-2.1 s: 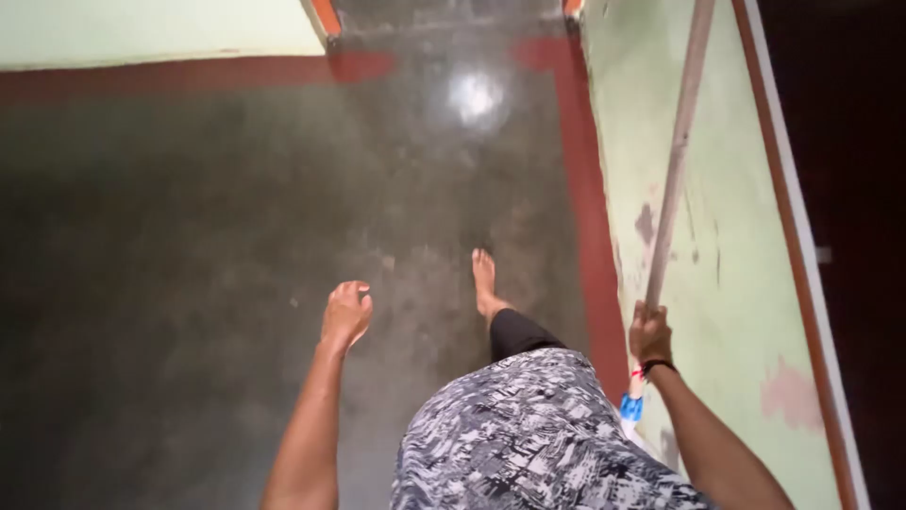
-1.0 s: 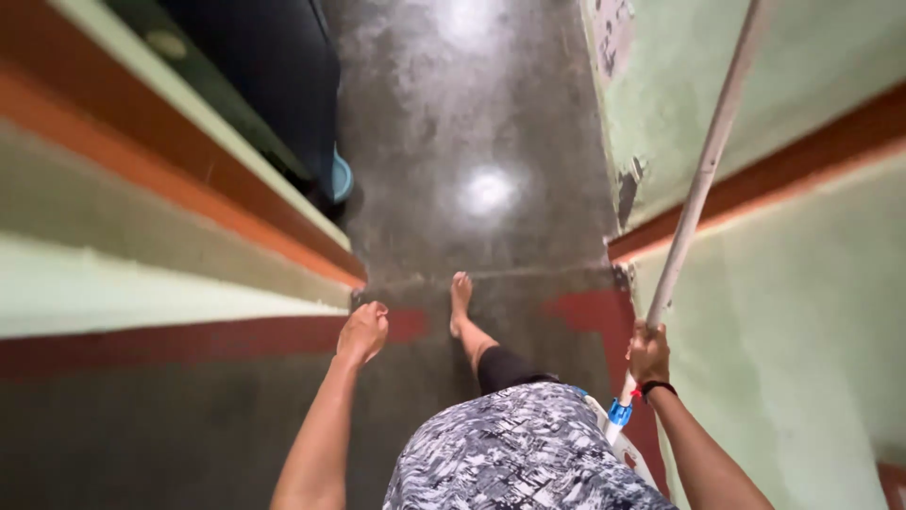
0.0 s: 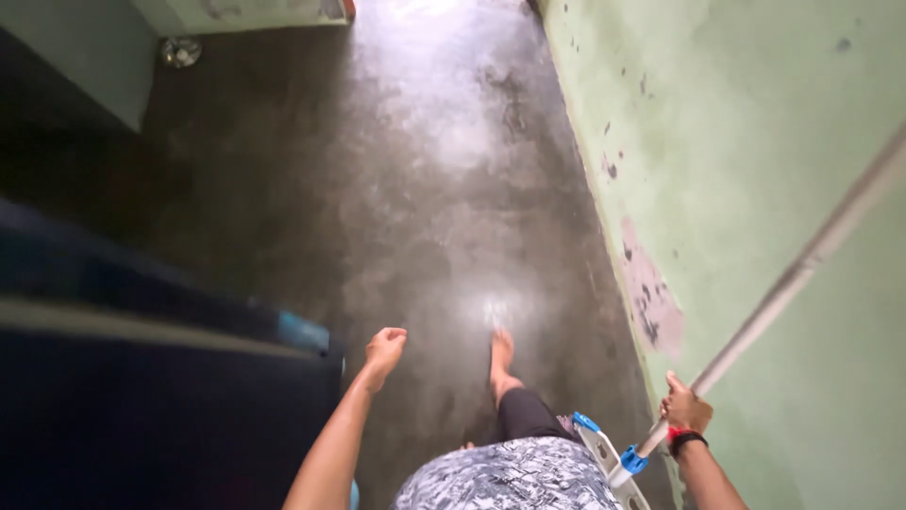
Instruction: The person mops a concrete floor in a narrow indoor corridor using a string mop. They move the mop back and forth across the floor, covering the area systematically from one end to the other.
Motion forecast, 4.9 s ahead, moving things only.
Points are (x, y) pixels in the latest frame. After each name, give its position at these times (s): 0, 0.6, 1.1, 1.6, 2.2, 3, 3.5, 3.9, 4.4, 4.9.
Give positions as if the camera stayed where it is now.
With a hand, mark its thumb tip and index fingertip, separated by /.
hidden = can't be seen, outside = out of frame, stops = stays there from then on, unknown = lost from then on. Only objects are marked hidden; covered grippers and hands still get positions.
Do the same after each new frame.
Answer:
purple string mop with long handle: (631, 460) (569, 151) (529, 16) outside outside outside outside outside outside outside
left hand: (400, 338)/(401, 333) (403, 147)/(403, 147) (379, 50)/(379, 54) outside outside outside outside outside outside outside
right hand: (671, 372)/(670, 391) (621, 97)/(623, 110) outside outside outside outside outside outside outside outside

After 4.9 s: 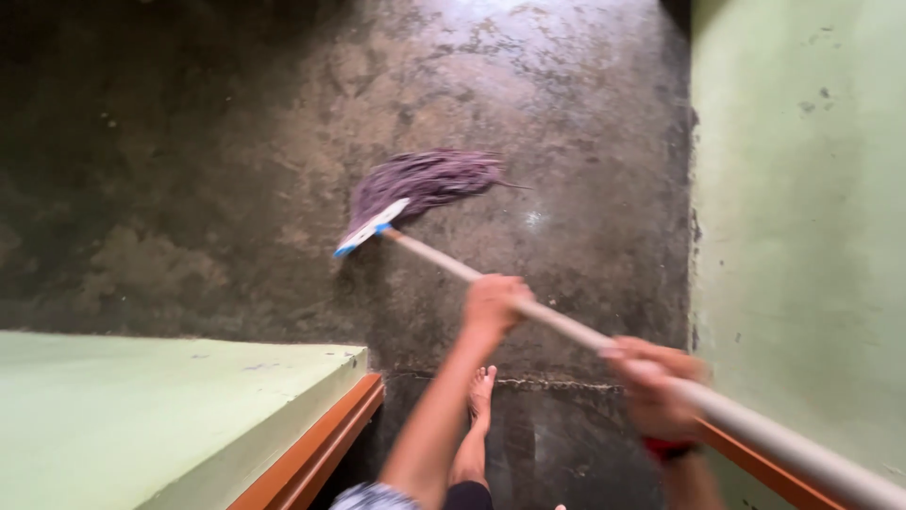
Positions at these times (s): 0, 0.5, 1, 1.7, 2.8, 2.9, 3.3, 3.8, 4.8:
purple string mop with long handle: (382, 228) (363, 281) (669, 357) (372, 320) (671, 489) outside outside outside outside
left hand: (525, 289)/(516, 298) (489, 312)/(471, 320) (767, 455)/(770, 456) (551, 353)/(542, 351) outside outside outside outside outside
right hand: (655, 368)/(620, 347) (579, 404)/(575, 422) outside (762, 415)/(757, 448) outside outside outside outside outside

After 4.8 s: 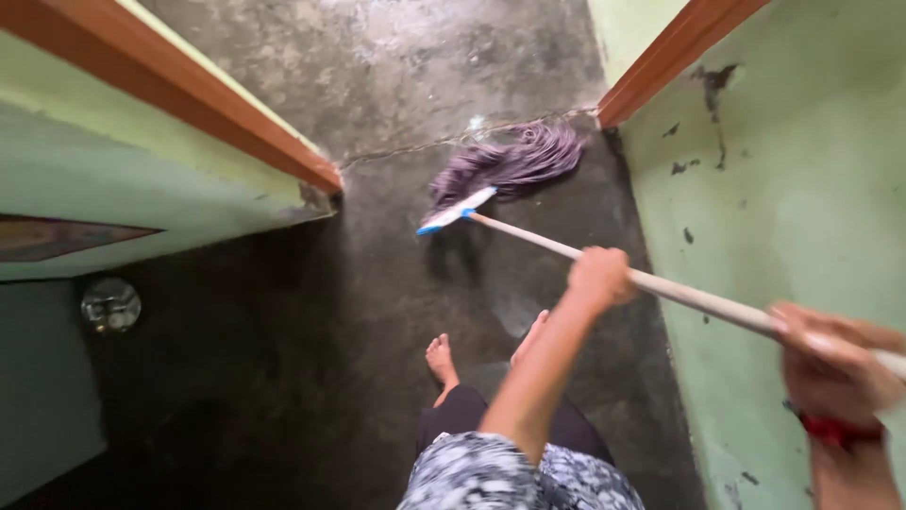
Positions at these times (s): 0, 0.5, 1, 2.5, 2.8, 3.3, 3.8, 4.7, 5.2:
purple string mop with long handle: (469, 214) (348, 319) (631, 276) (190, 413) (379, 386) (342, 431) outside (283, 497) outside
left hand: (625, 286)/(615, 278) (478, 338)/(477, 334) (739, 388)/(741, 386) (352, 362)/(354, 367) (527, 390)/(528, 381) (538, 434)/(530, 420) (232, 453)/(219, 458) (450, 433)/(444, 423) outside/(492, 490)
right hand: (824, 345)/(824, 373) (590, 389)/(608, 405) outside (367, 498)/(387, 504) outside outside outside outside outside

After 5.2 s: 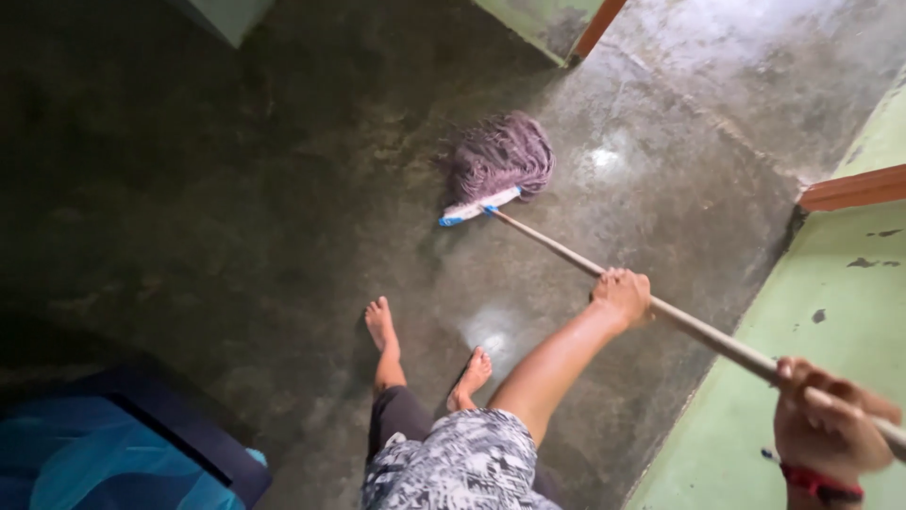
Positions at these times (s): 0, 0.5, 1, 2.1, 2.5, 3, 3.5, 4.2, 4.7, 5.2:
purple string mop with long handle: (490, 210) (274, 119) (90, 88) outside outside (266, 108) (270, 136) (12, 94) outside (254, 204)
left hand: (650, 318)/(636, 294) (438, 196)/(432, 190) (282, 135)/(272, 130) (155, 94)/(151, 85) (187, 121)/(173, 118) (417, 237)/(419, 235) (415, 258)/(420, 246) (214, 186)/(205, 170) (155, 189)/(141, 200) (408, 300)/(409, 294)
right hand: (829, 413)/(831, 438) (475, 222)/(499, 236) (259, 103)/(285, 128) (57, 17)/(76, 46) (77, 106)/(93, 119) (403, 291)/(395, 314) (414, 292)/(417, 323) (242, 181)/(236, 190) (89, 212)/(102, 220) (396, 393)/(390, 403)

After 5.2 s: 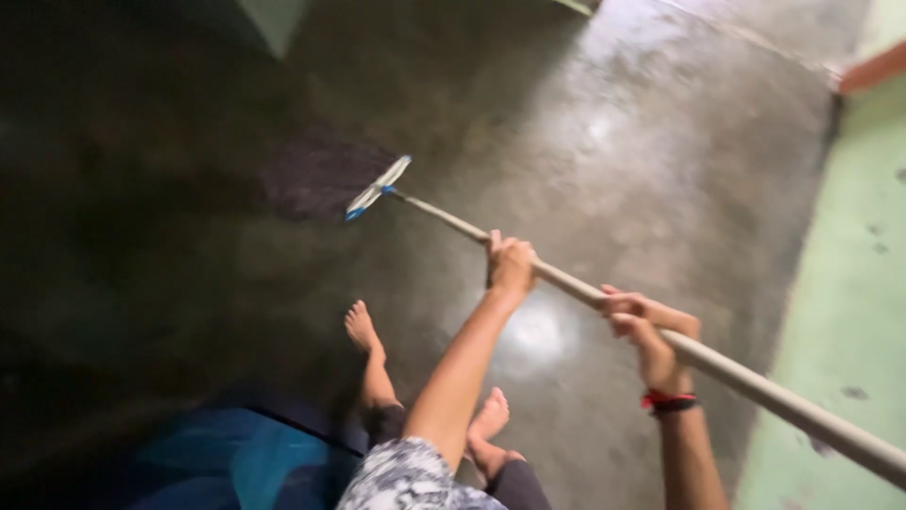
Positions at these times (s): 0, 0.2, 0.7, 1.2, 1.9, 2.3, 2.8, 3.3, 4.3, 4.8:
purple string mop with long handle: (388, 190) (543, 237) (437, 260) (121, 280) (262, 311) (552, 335) (543, 387) (311, 408) (716, 352) (801, 200)
left hand: (530, 267)/(530, 261) (674, 348)/(665, 334) (641, 353)/(625, 327) (316, 299)/(301, 281) (410, 301)/(404, 302) (652, 366)/(642, 358) (711, 457)/(690, 431) (418, 415)/(413, 416) (799, 346)/(781, 350) outside/(877, 244)
right hand: (629, 316)/(623, 329) (832, 452)/(807, 461) (823, 431)/(836, 465) (316, 297)/(335, 309) (486, 370)/(499, 374) outside outside outside outside outside

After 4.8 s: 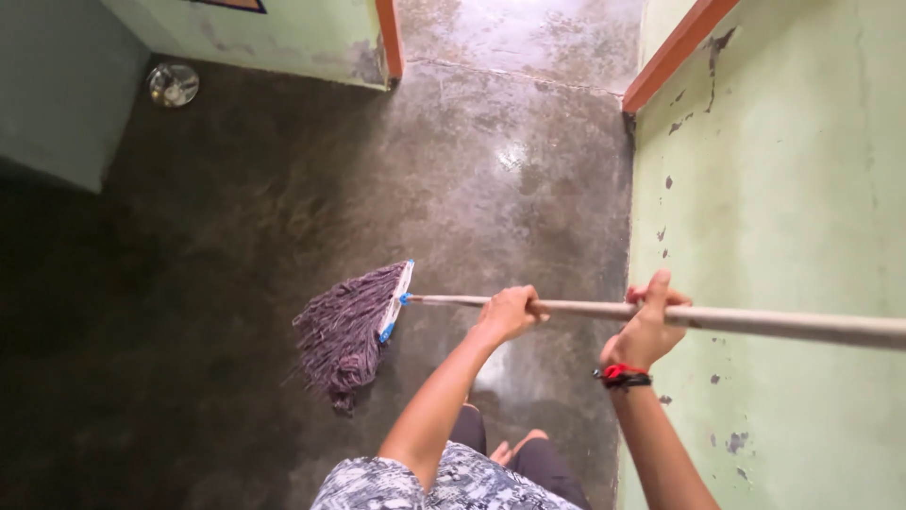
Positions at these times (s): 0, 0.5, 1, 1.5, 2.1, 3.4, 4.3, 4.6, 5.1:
purple string mop with long handle: (405, 297) (436, 264) (459, 224) (547, 43) (553, 107) outside (673, 58) (572, 48) (394, 20)
left hand: (546, 314)/(530, 303) (510, 256)/(522, 238) (535, 177)/(526, 166) (629, 33)/(622, 7) (615, 186)/(613, 152) (542, 37)/(540, 35) (745, 168)/(739, 169) (677, 156)/(670, 155) (461, 112)/(454, 121)
right hand: (665, 274)/(660, 293) (643, 166)/(633, 184) (722, 10)/(710, 42) outside (742, 134)/(720, 161) outside outside (875, 85)/(867, 119) (526, 50)/(514, 59)

